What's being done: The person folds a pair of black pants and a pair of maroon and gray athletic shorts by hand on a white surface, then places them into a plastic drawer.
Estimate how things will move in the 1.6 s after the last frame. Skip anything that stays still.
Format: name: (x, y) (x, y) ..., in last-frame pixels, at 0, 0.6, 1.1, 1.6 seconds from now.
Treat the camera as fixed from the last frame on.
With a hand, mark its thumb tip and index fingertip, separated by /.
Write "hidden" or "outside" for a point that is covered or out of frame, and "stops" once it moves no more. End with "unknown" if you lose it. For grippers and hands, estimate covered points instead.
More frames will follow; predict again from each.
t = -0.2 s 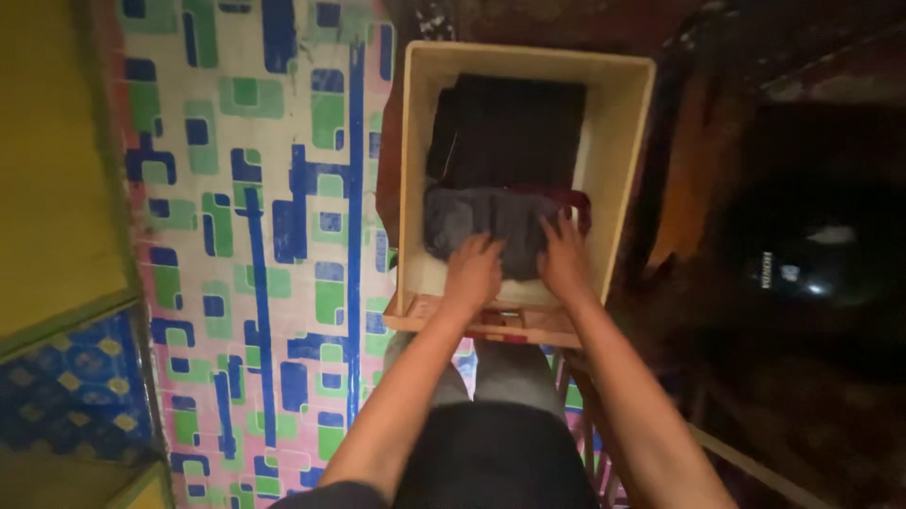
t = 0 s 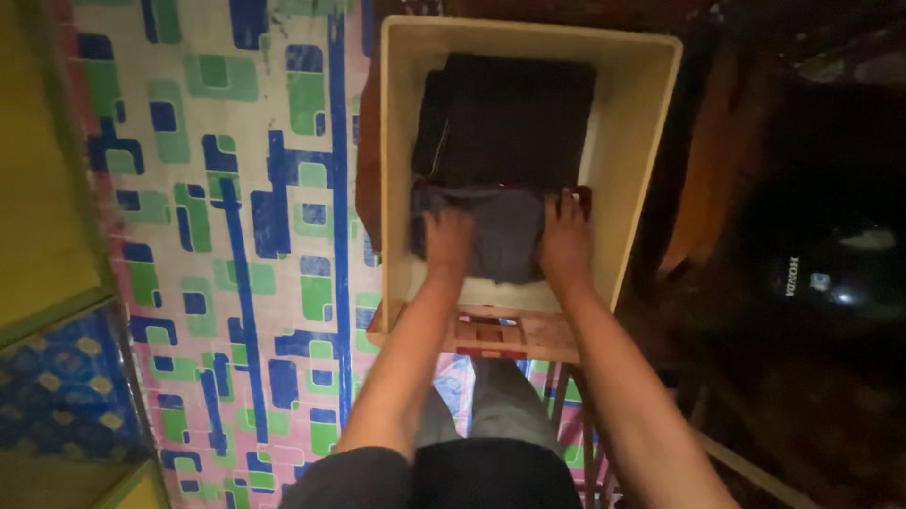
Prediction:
left hand: (460, 235)/(455, 217) (483, 227)/(490, 207) (509, 188)/(515, 146) (441, 216)/(441, 199)
right hand: (551, 235)/(551, 194) (538, 255)/(549, 206) (531, 254)/(537, 218) (530, 243)/(541, 213)

